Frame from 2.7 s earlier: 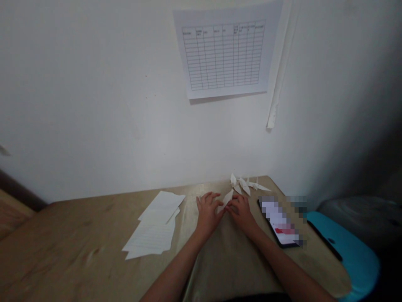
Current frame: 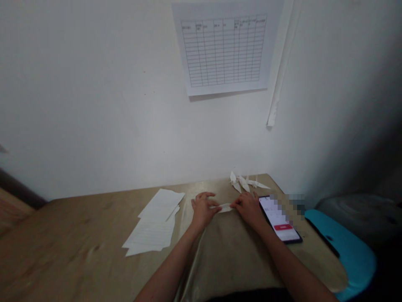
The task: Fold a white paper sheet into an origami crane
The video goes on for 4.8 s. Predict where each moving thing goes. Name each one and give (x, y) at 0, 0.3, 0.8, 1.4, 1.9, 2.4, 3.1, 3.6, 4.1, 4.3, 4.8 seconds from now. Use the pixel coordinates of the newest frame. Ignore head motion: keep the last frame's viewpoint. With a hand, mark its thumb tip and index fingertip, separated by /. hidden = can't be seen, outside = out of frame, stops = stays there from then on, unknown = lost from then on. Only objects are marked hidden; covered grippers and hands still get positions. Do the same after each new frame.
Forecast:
white origami paper: (225, 207) (224, 208) (224, 210) (223, 210) (222, 208) (222, 205) (223, 195) (229, 199) (229, 199) (227, 201) (226, 202)
left hand: (220, 209)/(219, 207) (218, 209)/(218, 208) (221, 210)/(221, 209) (217, 208)/(217, 210) (214, 206)/(212, 208) (208, 204)/(210, 205) (209, 201)/(210, 202) (218, 206)/(218, 208) (219, 203)/(219, 202) stops
right hand: (233, 202)/(234, 206) (234, 202)/(235, 207) (228, 207)/(226, 208) (230, 206)/(229, 209) (233, 204)/(234, 207) (233, 203)/(236, 205) (236, 198)/(239, 187) (233, 200)/(231, 197) (231, 201)/(231, 202) (229, 203)/(229, 205) (225, 205)/(227, 208)

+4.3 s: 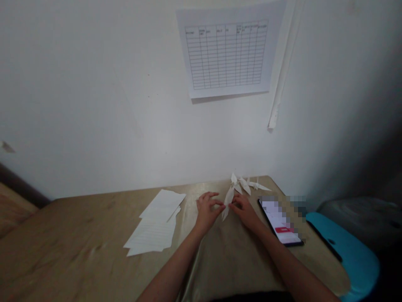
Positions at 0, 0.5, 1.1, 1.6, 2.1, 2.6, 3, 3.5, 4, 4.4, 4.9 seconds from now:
white origami paper: (228, 202) (227, 203) (228, 202) (228, 201) (227, 206) stops

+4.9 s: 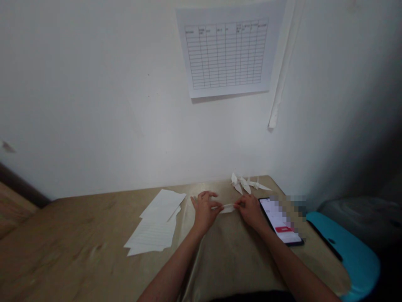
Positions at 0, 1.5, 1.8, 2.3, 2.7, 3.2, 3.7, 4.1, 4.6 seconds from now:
white origami paper: (227, 208) (229, 200) (229, 199) (229, 198) (230, 199) (228, 202) (227, 206) (225, 209) (226, 210)
right hand: (236, 204)/(236, 206) (230, 200)/(232, 204) (229, 202)/(228, 202) (230, 200)/(231, 201) (230, 200)/(230, 203) (229, 203)/(230, 205) (229, 206)/(233, 201) (228, 209)/(227, 207) (229, 208)/(225, 208)

